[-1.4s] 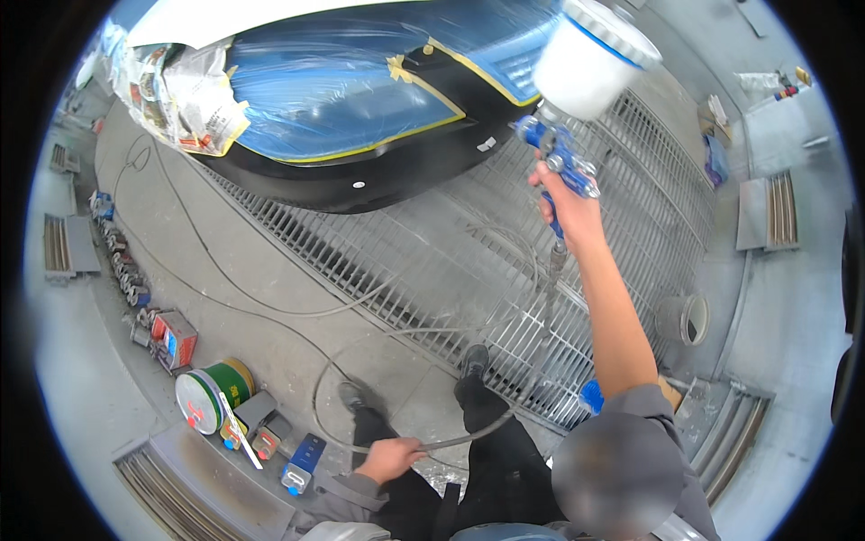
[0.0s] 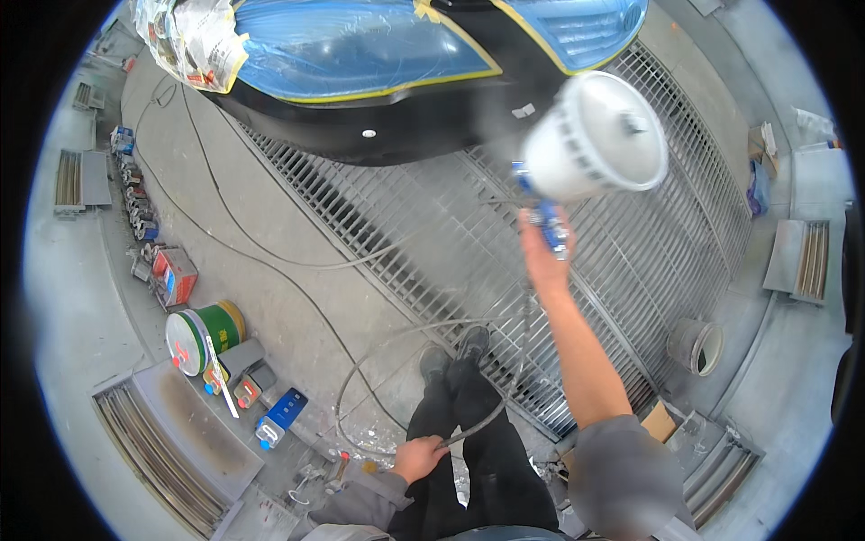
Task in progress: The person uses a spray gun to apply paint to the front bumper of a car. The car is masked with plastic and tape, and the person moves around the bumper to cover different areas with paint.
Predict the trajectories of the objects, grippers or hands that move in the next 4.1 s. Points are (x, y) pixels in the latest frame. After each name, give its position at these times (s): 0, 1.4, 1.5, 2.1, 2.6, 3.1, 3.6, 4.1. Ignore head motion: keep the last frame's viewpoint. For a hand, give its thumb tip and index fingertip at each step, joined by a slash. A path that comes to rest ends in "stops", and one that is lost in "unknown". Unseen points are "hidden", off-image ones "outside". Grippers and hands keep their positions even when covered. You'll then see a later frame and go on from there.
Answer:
blue spray gun with white paint cup: (561, 169) (596, 217) (551, 213) (478, 218) (561, 206) (486, 246) (696, 78) (659, 99)
long grey air hose: (459, 437) (445, 394) (443, 395) (442, 386) (460, 377) (494, 392) (640, 361) (687, 278)
left hand: (448, 448)/(439, 446) (438, 405)/(432, 399) (437, 405)/(431, 398) (437, 394)/(433, 388) (455, 387)/(451, 379) (485, 403)/(476, 400) (637, 373)/(624, 373) (689, 285)/(679, 289)
right hand: (521, 215)/(529, 207) (554, 221)/(552, 222) (514, 228)/(513, 228) (456, 240)/(455, 238) (534, 216)/(532, 214) (511, 273)/(510, 247) (688, 130)/(674, 122) (678, 134)/(672, 126)

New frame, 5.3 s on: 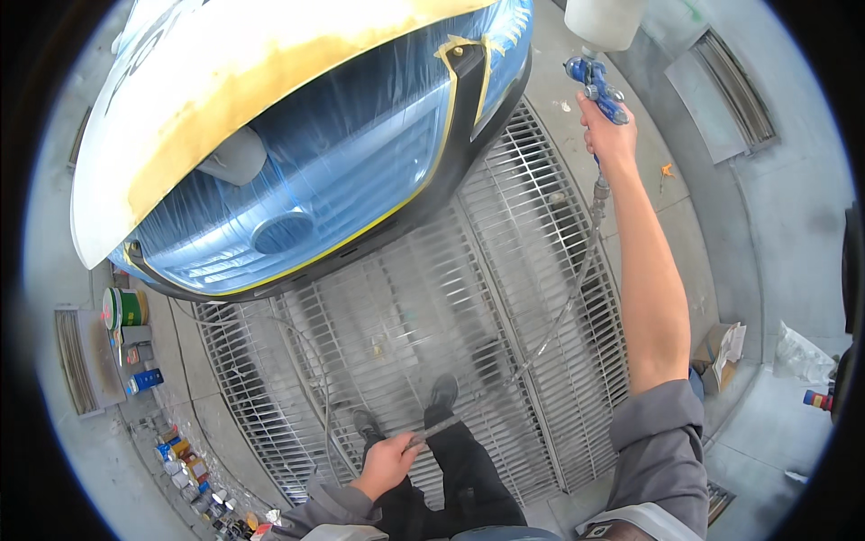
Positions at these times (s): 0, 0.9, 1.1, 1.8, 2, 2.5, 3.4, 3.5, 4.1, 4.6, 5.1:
blue spray gun with white paint cup: (595, 68) (382, 300) (277, 336) (503, 280) (408, 284) (365, 283) (331, 312) (363, 298) (552, 207) (499, 212) (555, 199)
long grey air hose: (435, 429) (340, 474) (340, 474) (343, 421) (340, 432) (338, 433) (325, 434) (332, 429) (478, 370) (549, 327) (512, 334)
left hand: (422, 449)/(417, 439) (331, 483)/(323, 476) (334, 480)/(327, 479) (387, 405)/(378, 414) (381, 414)/(372, 425) (377, 416)/(370, 427) (360, 418)/(354, 428) (371, 416)/(363, 426) (480, 378)/(466, 376) (549, 327)/(541, 331) (556, 304)/(545, 315)
right hand: (575, 100)/(579, 110) (370, 344)/(377, 338) (290, 372)/(293, 361) (469, 288)/(469, 293) (392, 309)/(398, 306) (366, 314)/(370, 315) (333, 338)/(336, 333) (360, 324)/(364, 323) (523, 225)/(517, 228) (495, 243)/(491, 245) (531, 218)/(528, 217)

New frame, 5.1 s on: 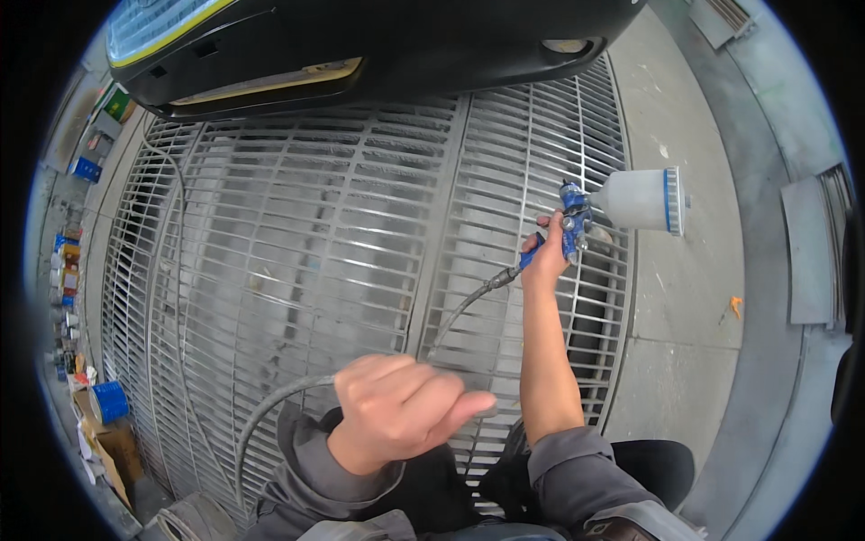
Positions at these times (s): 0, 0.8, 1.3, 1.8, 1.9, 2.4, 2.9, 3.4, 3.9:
blue spray gun with white paint cup: (611, 206) (579, 152) (646, 118) (689, 113) (670, 91) (535, 93) (643, 79) (658, 25) outside
long grey air hose: (316, 381) (520, 453) (727, 307) (704, 316) (701, 319) (600, 409) (568, 379) (560, 358) (604, 417)
left hand: (493, 394)/(441, 402) (625, 395)/(606, 417) (725, 298)/(730, 308) (698, 307)/(701, 321) (692, 308)/(692, 322) (660, 326)/(654, 352) (655, 339)/(631, 350) (642, 341)/(620, 338) (687, 368)/(664, 374)
right hand: (553, 213)/(549, 213) (543, 190)/(542, 206) (624, 142)/(618, 148) (658, 130)/(653, 132) (648, 129)/(646, 128) (526, 164)/(526, 160) (619, 130)/(620, 123) (638, 87)/(641, 96) (678, 42)/(665, 32)

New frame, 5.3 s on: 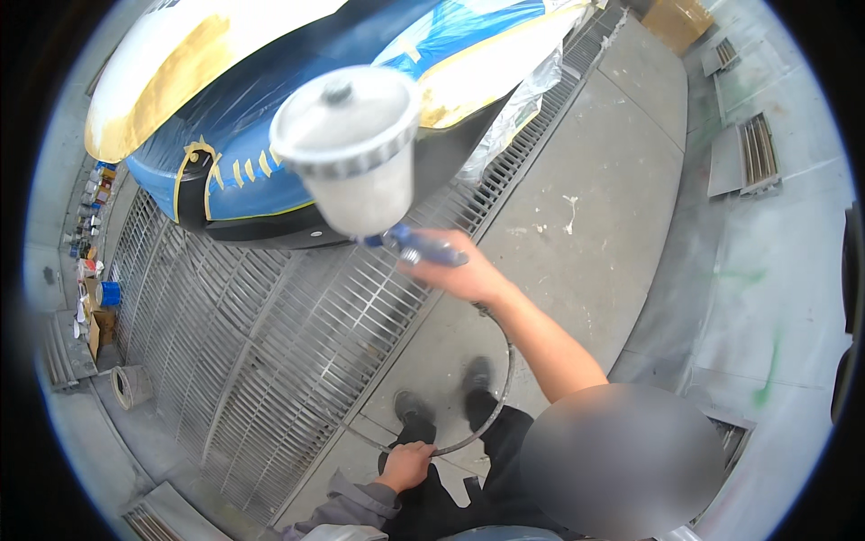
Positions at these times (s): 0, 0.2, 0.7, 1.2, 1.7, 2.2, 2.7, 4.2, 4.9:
blue spray gun with white paint cup: (368, 196) (428, 177) (595, 137) (401, 261) (566, 179) (390, 273) (536, 203) (430, 250) (591, 127)
long grey air hose: (453, 448) (472, 433) (490, 369) (478, 386) (479, 376) (460, 380) (462, 379) (416, 400) (490, 333)
left hand: (431, 460)/(435, 451) (450, 444)/(454, 434) (482, 380)/(475, 372) (471, 395)/(458, 392) (474, 383)/(464, 380) (468, 383)/(457, 382) (468, 381)/(457, 381) (476, 381)/(461, 384) (491, 346)/(482, 342)
right hand: (407, 264)/(406, 246) (450, 242)/(449, 232) (567, 167)/(569, 177) (416, 296)/(420, 289) (531, 206)/(532, 214) (413, 295)/(413, 286) (500, 225)/(501, 230) (420, 280)/(425, 288) (579, 140)/(566, 135)

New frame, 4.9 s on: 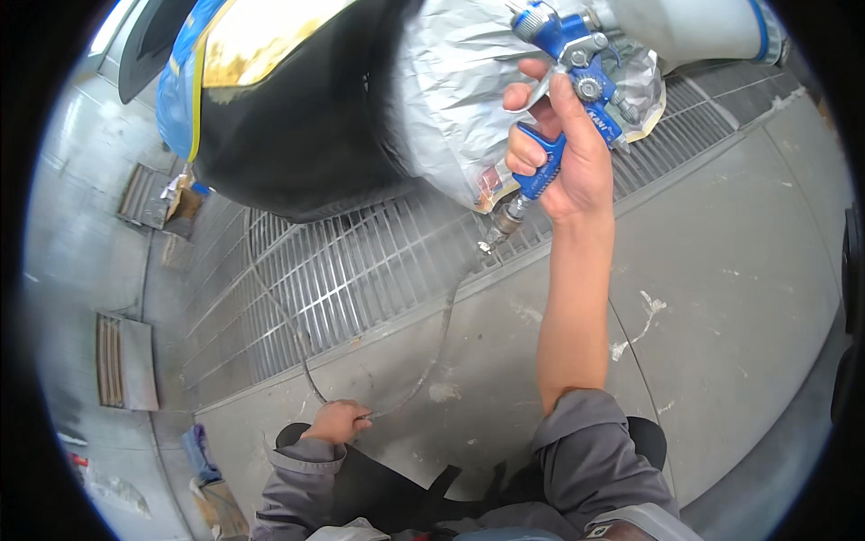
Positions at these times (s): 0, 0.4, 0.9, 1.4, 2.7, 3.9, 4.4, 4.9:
blue spray gun with white paint cup: (608, 47) (541, 89) (492, 187) (599, 140) (71, 180) (143, 157) (186, 75) (187, 73)
long grey air hose: (387, 413) (376, 428) (397, 432) (371, 413) (82, 330) (116, 174) (145, 113) (180, 60)
left hand: (367, 426)/(366, 414) (355, 437)/(355, 426) (364, 435)/(364, 424) (350, 422)/(347, 410) (82, 335)/(80, 326) (117, 172)/(119, 167) (145, 112)/(147, 108) (181, 59)/(183, 55)
right hand: (567, 81)/(524, 68) (504, 142)/(498, 154) (482, 239)/(485, 247) (514, 182)/(505, 163) (102, 223)/(110, 234) (151, 165)/(151, 172) (185, 89)/(186, 93) (197, 75)/(198, 78)

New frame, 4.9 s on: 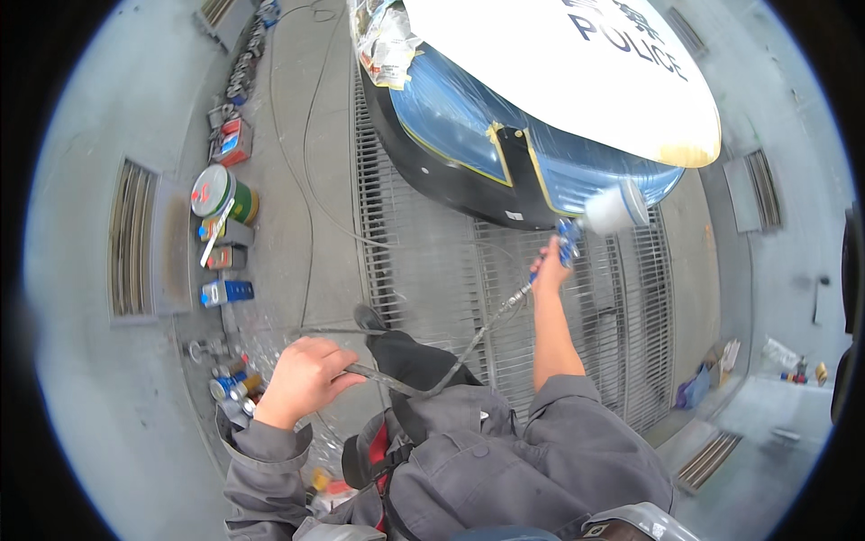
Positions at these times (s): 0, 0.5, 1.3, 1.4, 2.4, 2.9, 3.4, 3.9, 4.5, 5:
blue spray gun with white paint cup: (595, 220) (452, 162) (355, 129) (352, 125) (313, 82) (344, 133) (349, 137) (329, 74) (268, 149) (312, 181)
long grey air hose: (381, 377) (216, 188) (280, 41) (283, 40) (302, 62) (326, 64) (330, 64) (335, 51) (292, 67) (286, 96)
left hand: (360, 381)/(352, 362) (204, 187)/(209, 170) (233, 58)/(238, 59) (239, 51)/(243, 53) (304, 54)/(307, 56) (325, 61)/(328, 60) (328, 59)/(330, 59) (312, 67)/(315, 67) (253, 87)/(258, 89) (257, 130)/(262, 127)
right hand: (553, 237)/(549, 244) (407, 171)/(403, 179) (349, 115)/(350, 119) (345, 111)/(345, 114) (325, 67)/(327, 69) (355, 119)/(356, 117) (360, 122)/(361, 121) (341, 73)/(343, 74) (270, 129)/(269, 133) (303, 160)/(315, 172)

